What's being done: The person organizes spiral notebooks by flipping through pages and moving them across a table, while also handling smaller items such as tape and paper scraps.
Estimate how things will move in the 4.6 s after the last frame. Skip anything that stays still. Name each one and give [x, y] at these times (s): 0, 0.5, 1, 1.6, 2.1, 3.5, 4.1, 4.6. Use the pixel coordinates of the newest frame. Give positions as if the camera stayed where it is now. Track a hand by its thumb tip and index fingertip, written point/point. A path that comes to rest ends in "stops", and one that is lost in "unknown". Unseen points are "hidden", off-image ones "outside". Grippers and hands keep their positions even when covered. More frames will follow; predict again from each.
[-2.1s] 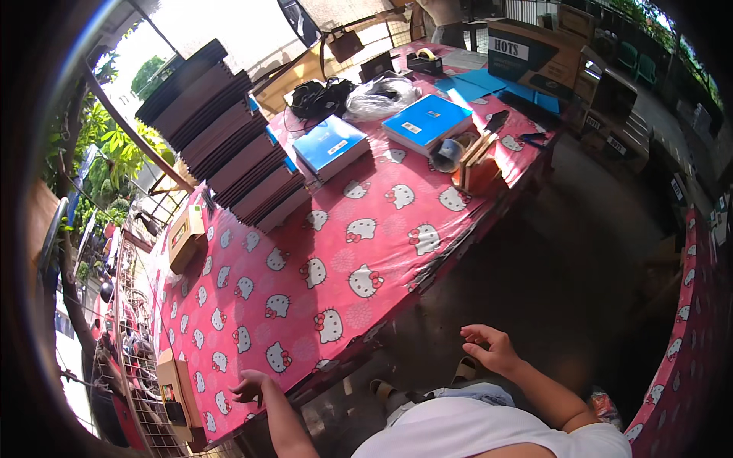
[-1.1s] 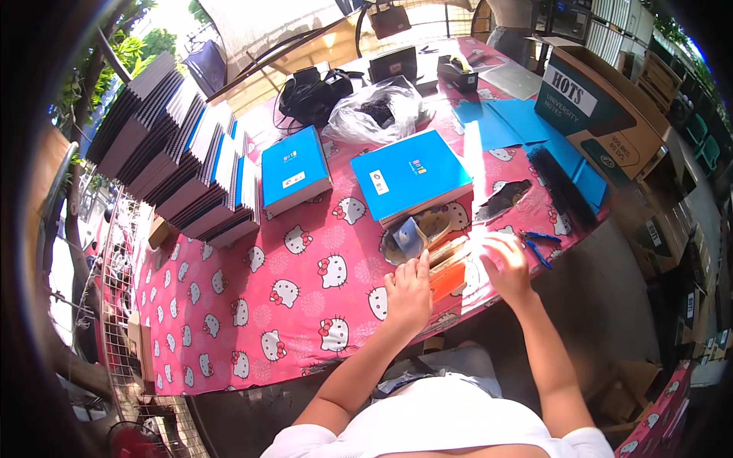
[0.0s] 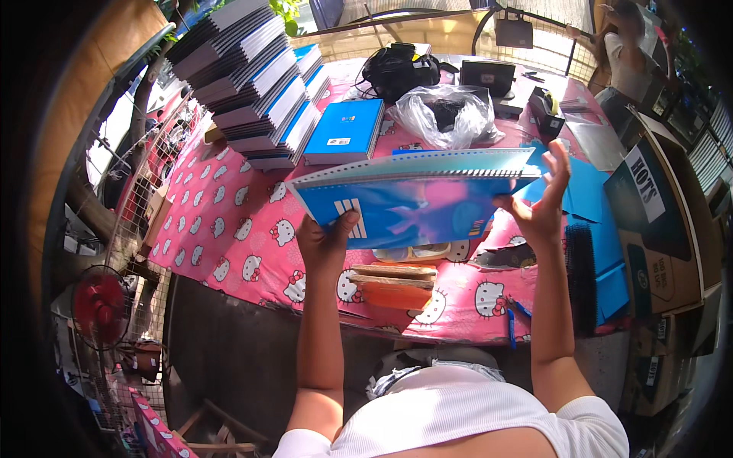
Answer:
light blue notebook: [418, 203] [430, 178] [390, 282] [391, 276] [381, 271] stops
black spiral coil: hidden hidden hidden hidden [574, 251] [503, 274] [502, 280] [504, 280]
left hand: [357, 209]/[349, 199] [383, 189]/[380, 185] [333, 258]/[330, 254] [416, 293]/[413, 246] [431, 272]/[434, 266] [446, 279]/[440, 269] [444, 285]/[442, 272] [439, 285]/[442, 272]
right hand: [492, 189]/[534, 147] [475, 197]/[473, 184] [455, 277]/[457, 267] [446, 298]/[446, 289] [561, 247]/[568, 244] [470, 281]/[467, 266] [463, 286]/[465, 264] [461, 282]/[467, 267]

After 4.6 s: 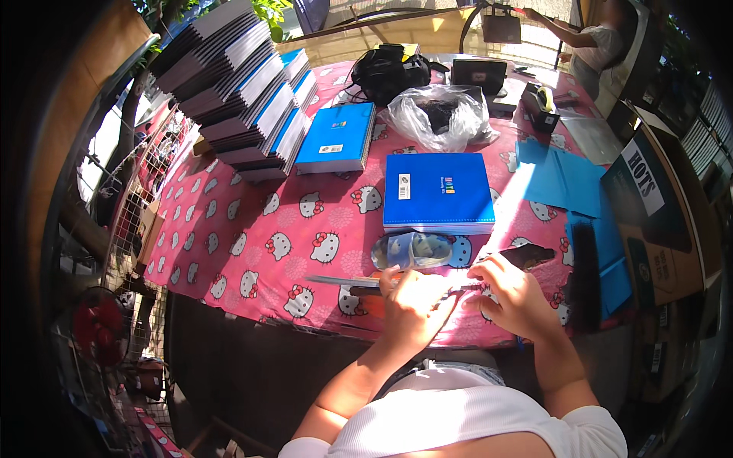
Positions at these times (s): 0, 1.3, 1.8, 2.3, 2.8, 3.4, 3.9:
blue and white slipper: [412, 250] [412, 250] [412, 250] [411, 252] [470, 261] [452, 259] [433, 242]
black spiral coil: [515, 289] [483, 301] [483, 301] [482, 304] [493, 297] [477, 301] [478, 294]
left hand: [448, 296]/[452, 282] [449, 306]/[449, 278] [447, 308]/[440, 281] [443, 305]/[440, 286] [444, 303]/[433, 292] [427, 301]/[405, 266] [394, 294]/[371, 273]
right hand: [472, 292]/[478, 277] [434, 146]/[461, 81] [438, 161]/[461, 106] [436, 264]/[432, 251] [478, 270]/[476, 245] [460, 273]/[450, 246] [434, 265]/[428, 233]

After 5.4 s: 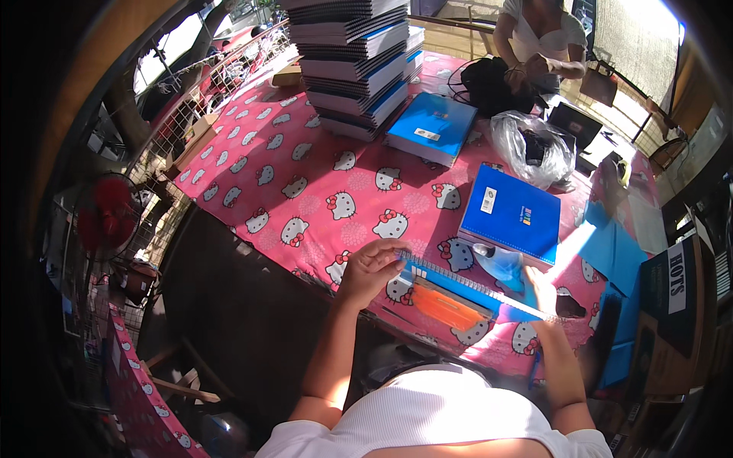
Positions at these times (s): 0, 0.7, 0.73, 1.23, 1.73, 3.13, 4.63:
light blue notebook: [464, 290] [470, 287] [472, 286] [516, 292] [521, 292] [352, 225] [362, 226]
blue and white slipper: [504, 266] [525, 284] stops
blue-handled pliers: [535, 362] [539, 368] [550, 367] [505, 330] [509, 327] [555, 357] [555, 357]
orange wooden binding holder: [451, 306] [451, 306] [451, 306] [451, 306] [451, 306] [451, 306] [466, 305]
black spiral coil: [467, 283] [476, 276] [479, 274] [524, 284] [533, 286] [315, 214] [328, 217]
left hand: [403, 263]/[403, 241] [417, 249]/[415, 237] [419, 250]/[417, 237] [477, 284]/[475, 272] [475, 285]/[487, 273] [298, 234]/[297, 237] [457, 305]/[457, 280]
right hand: [509, 291]/[519, 273] [530, 373]/[550, 360] [532, 374]/[550, 360] [488, 343]/[517, 318] [484, 338]/[512, 316] [529, 308]/[542, 296] [466, 229]/[459, 218]

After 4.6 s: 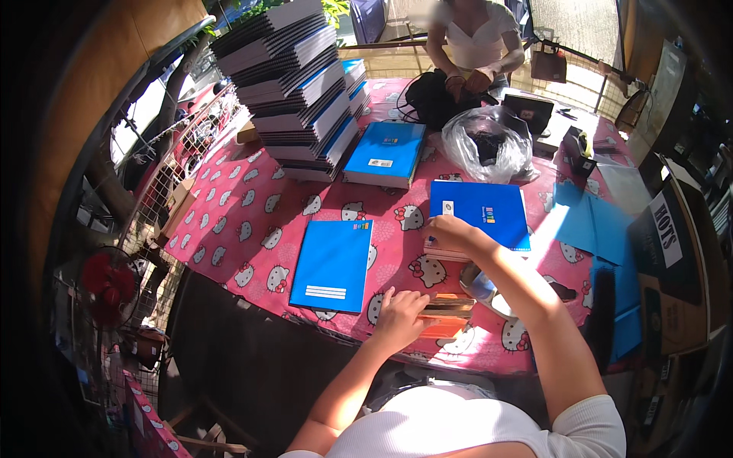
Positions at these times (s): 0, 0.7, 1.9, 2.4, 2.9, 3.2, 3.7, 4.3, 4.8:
dark blue notebook: [481, 214] [481, 214] [481, 214] [481, 214] [481, 214] [481, 214] [468, 223] [447, 289] [423, 298]
left hand: [433, 319]/[428, 295] [335, 361]/[324, 332] [300, 392]/[307, 357] [324, 371]/[319, 334] [358, 339]/[358, 300] [357, 326]/[363, 287] [425, 244]/[423, 215] [379, 293]/[368, 279] [396, 309]/[372, 283]
right hand: [432, 244]/[423, 236] [429, 240]/[421, 238] [426, 245]/[428, 242] [430, 240]/[424, 236] [432, 242]/[425, 238] [434, 242]/[422, 237] [441, 251]/[422, 233] [493, 303]/[496, 296] [471, 320]/[478, 299]

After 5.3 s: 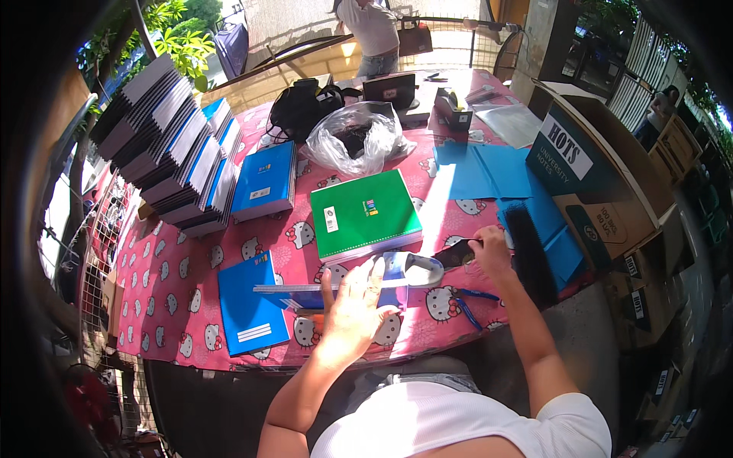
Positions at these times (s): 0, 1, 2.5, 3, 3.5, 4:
blue and white slipper: [409, 269] [409, 269] [409, 269] [409, 269] [398, 271] [471, 245]
black spiral coil: [504, 235] [455, 285] [445, 298] [457, 296] [428, 304] [434, 298]
left hand: [388, 307]/[383, 268] [391, 299]/[384, 291] [387, 306]/[376, 291] [386, 303]/[374, 286] [381, 312]/[373, 290] [378, 312]/[368, 300]
right hand: [469, 248]/[477, 243] [428, 289]/[423, 277] [409, 295]/[407, 284] [401, 297]/[401, 288] [403, 276]/[411, 264] [417, 270]/[416, 249]

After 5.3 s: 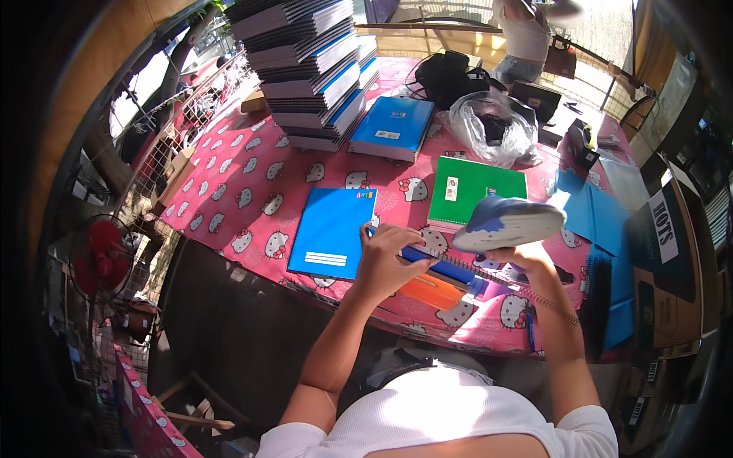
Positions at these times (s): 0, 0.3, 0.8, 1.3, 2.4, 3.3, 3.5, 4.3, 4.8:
dark blue notebook: [426, 260] [433, 262] [441, 257] [436, 258] [549, 234] [333, 211] [339, 223] stops
green notebook: [478, 190] [478, 190] [478, 190] [478, 190] [478, 190] [478, 190] [478, 190] [487, 190] [477, 243]
blue and white slipper: [508, 224] [463, 229] [439, 212] [511, 267] [500, 271] stops
blue-handled pliers: [530, 326] [530, 326] [530, 326] hidden [513, 285] [519, 339] stops
black spiral coil: [513, 287] [496, 278] [475, 264] [454, 260] [531, 237] [365, 221] [373, 237] stops
left hand: [432, 263]/[423, 242] [417, 247]/[402, 225] [397, 233]/[385, 210] [387, 227]/[387, 216] [486, 252]/[491, 244] [363, 161]/[354, 149] [375, 218]/[363, 197] [449, 248]/[435, 209] [412, 226]/[402, 206]
right hand: [485, 249]/[483, 221] [466, 244]/[457, 211] [446, 228]/[439, 205] [514, 297]/[529, 276] [499, 297]/[517, 271] [454, 230]/[448, 217] [440, 225]/[435, 217] [446, 216]/[442, 205] [510, 270]/[529, 245]

